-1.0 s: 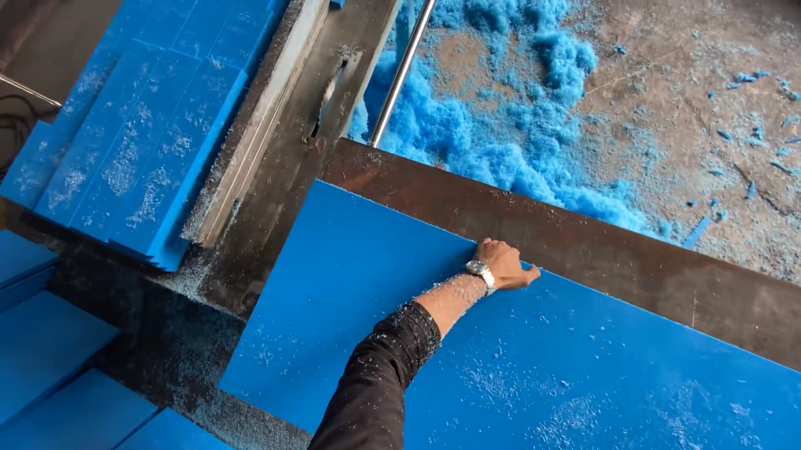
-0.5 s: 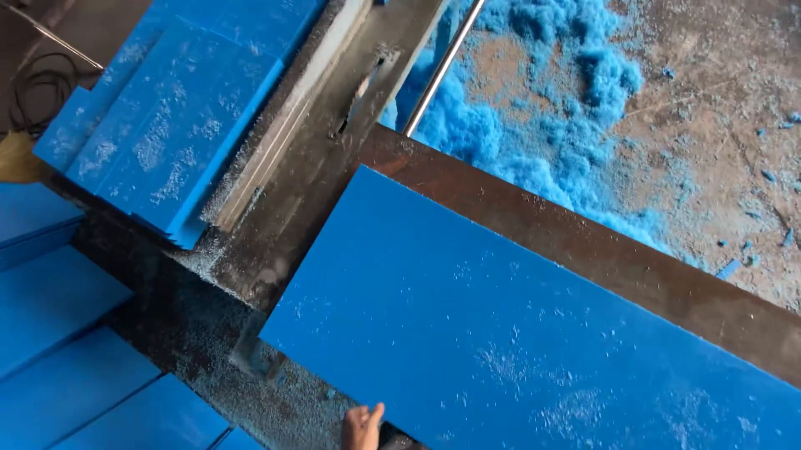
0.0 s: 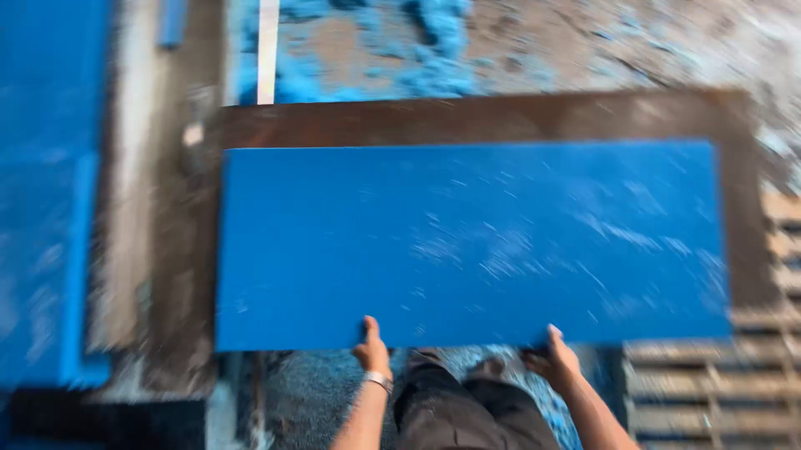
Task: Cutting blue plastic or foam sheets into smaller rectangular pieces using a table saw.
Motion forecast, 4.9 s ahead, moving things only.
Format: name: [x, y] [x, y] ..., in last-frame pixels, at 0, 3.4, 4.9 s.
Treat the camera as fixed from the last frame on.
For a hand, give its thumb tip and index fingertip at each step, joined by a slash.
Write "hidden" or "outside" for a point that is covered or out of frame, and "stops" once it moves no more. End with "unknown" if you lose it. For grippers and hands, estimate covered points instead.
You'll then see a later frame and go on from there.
large blue plastic sheet: [473, 244] [429, 53] [429, 53]
narrow blue push stick: [173, 22] [173, 22] [127, 45]
left hand: [366, 317]/[378, 338] outside outside
right hand: [549, 329]/[528, 349] outside outside

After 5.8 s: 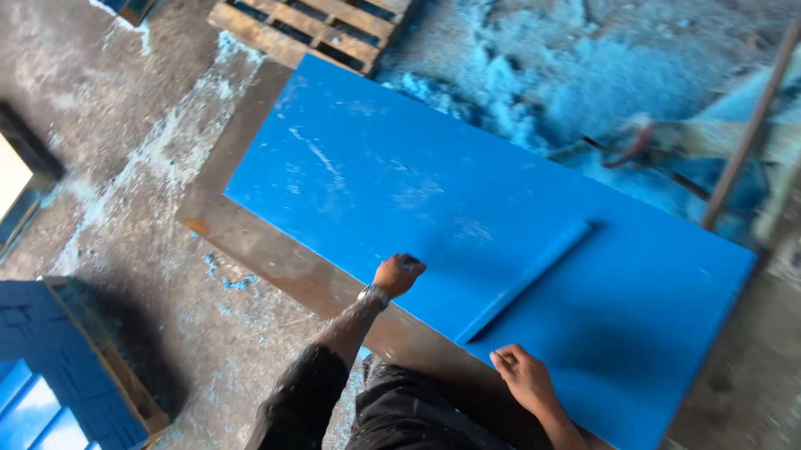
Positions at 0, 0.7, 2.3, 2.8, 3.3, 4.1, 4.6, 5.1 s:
large blue plastic sheet: [469, 238] [474, 225] [486, 249] [488, 253] [473, 264] [499, 238] [475, 283] [475, 283]
narrow blue push stick: [526, 283] [526, 283] [526, 283] [526, 283] [526, 283] [568, 318] [670, 417] outside
left hand: [424, 263]/[419, 263] [333, 132]/[304, 114] unknown
right hand: [491, 361]/[498, 364] [447, 345]/[418, 356] [453, 361]/[419, 377] [452, 374]/[418, 397] [434, 380]/[423, 409] [522, 341]/[539, 352] [637, 432]/[621, 430] outside

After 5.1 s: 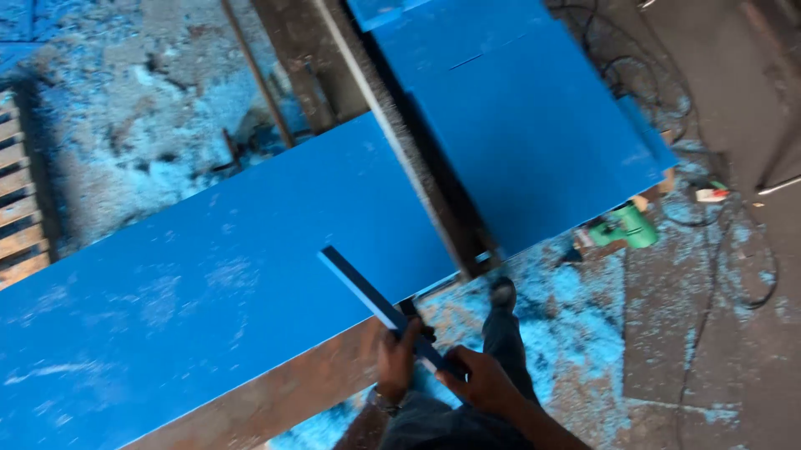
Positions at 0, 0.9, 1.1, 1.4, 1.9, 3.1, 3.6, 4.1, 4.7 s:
large blue plastic sheet: [188, 300] [188, 300] [188, 300] [188, 300] [188, 300] [188, 300] [164, 307] [173, 295] [181, 291]
narrow blue push stick: [386, 312] [542, 171] [555, 175] [543, 190] [532, 192] [388, 290] [410, 341] [456, 372] [469, 372]
left hand: [415, 324]/[423, 331] [560, 200]/[532, 180] [585, 213]/[568, 181] [577, 221]/[565, 190] [571, 220]/[558, 190] [414, 322]/[400, 315] [296, 353]/[243, 314] [300, 345]/[249, 307] [298, 360]/[252, 316]
right hand: [440, 375]/[450, 373] [621, 225]/[617, 225] [592, 219]/[581, 229] [576, 184]/[555, 200] [557, 189]/[539, 201] [453, 352]/[453, 340] [442, 404]/[451, 417] outside [493, 448]/outside

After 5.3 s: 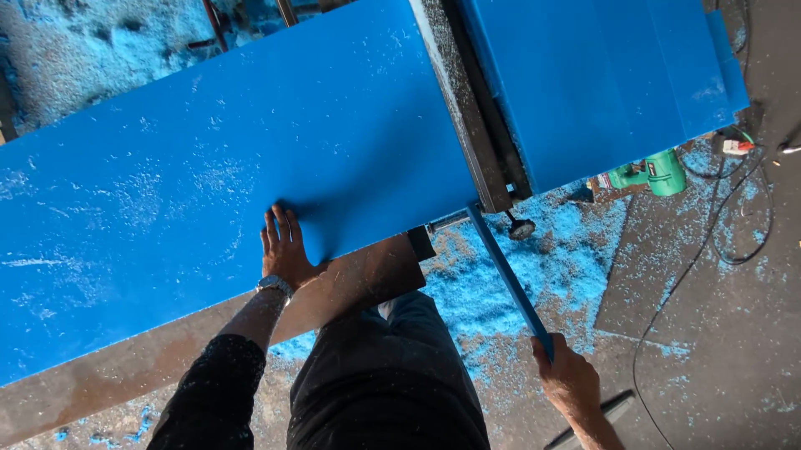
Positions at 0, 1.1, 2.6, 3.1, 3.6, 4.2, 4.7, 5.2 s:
large blue plastic sheet: [213, 181] [203, 192] [200, 183] [203, 176] [204, 163] [192, 152] [193, 143] [199, 143]
narrow blue push stick: [512, 281] [514, 283] [514, 275] [511, 266] [511, 252] [505, 228] [504, 212] [503, 200]
brown metal sliding saw table: [175, 350] [163, 346] [160, 342] [171, 332] [180, 324] [174, 311] [170, 304] [174, 300]
left hand: [331, 256]/[287, 212] [332, 262]/[293, 213] [329, 254]/[289, 205] [327, 248]/[288, 199] [328, 238]/[285, 188] [328, 222]/[282, 172] [329, 212]/[281, 163] [327, 208]/[279, 160]
right hand: [535, 346]/[548, 352] [534, 352]/[542, 346] [533, 340]/[544, 339] [531, 331]/[545, 336] [531, 317]/[545, 326] [529, 292]/[545, 296] [528, 271]/[545, 262] [529, 259]/[543, 261]

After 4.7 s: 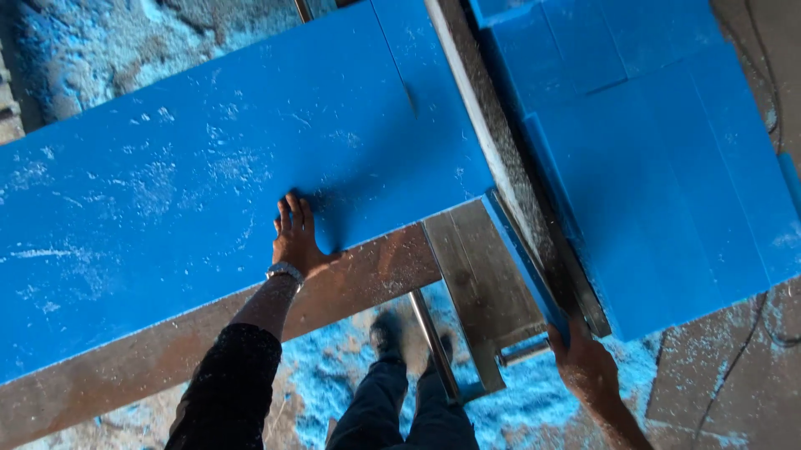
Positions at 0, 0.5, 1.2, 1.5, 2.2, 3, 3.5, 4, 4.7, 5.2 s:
large blue plastic sheet: [219, 175] [224, 177] [218, 170] [216, 173] [145, 131] [135, 98] [155, 88] [184, 37] stops
narrow blue push stick: [526, 266] [525, 252] [520, 237] [514, 216] [381, 84] outside stops
blue rectangular plastic strip: hidden hidden hidden [414, 71] outside outside outside outside outside outside
brown metal sliding saw table: [175, 344] [179, 340] [178, 332] [184, 327] [278, 146] stops
left hand: [345, 251]/[302, 199] [343, 247]/[301, 195] [341, 242]/[297, 190] [338, 231]/[296, 186] [288, 178]/[243, 135] [266, 128]/[223, 50] [270, 128]/[228, 53] [371, 0]/outside outside outside
right hand: [551, 332]/[568, 323] [551, 318]/[566, 321] [548, 305]/[564, 316] [542, 285]/[560, 295] [420, 173]/[432, 185] outside outside outside outside outside

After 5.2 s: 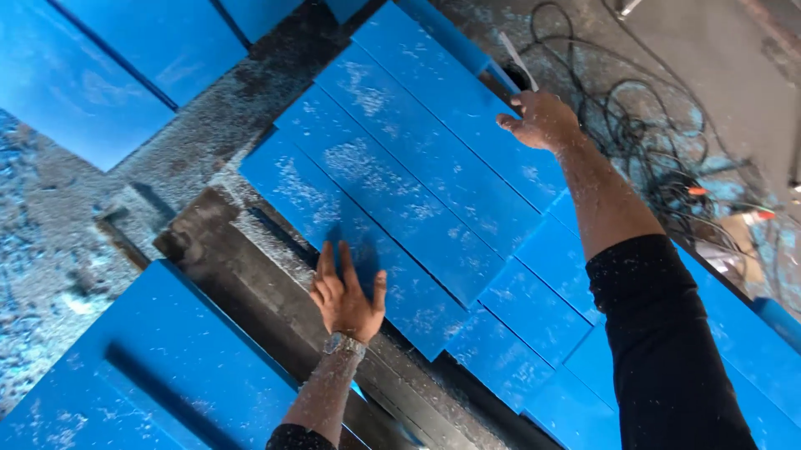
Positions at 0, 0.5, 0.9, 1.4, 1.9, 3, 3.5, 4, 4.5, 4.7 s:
large blue plastic sheet: [131, 387] [131, 387] [131, 387] [131, 387] [131, 387] outside outside outside outside outside
blue rectangular plastic strip: [461, 106] [449, 93] [447, 98] hidden hidden hidden hidden hidden hidden hidden
left hand: [384, 274]/[345, 244] [377, 263]/[357, 231] [372, 262]/[363, 239] [358, 332]/[344, 308] outside [148, 438]/[104, 434] outside outside outside outside
right hand: [495, 118]/[512, 100] [498, 131]/[519, 111] [499, 135]/[510, 108] [446, 320]/[445, 305] outside outside outside outside outside outside

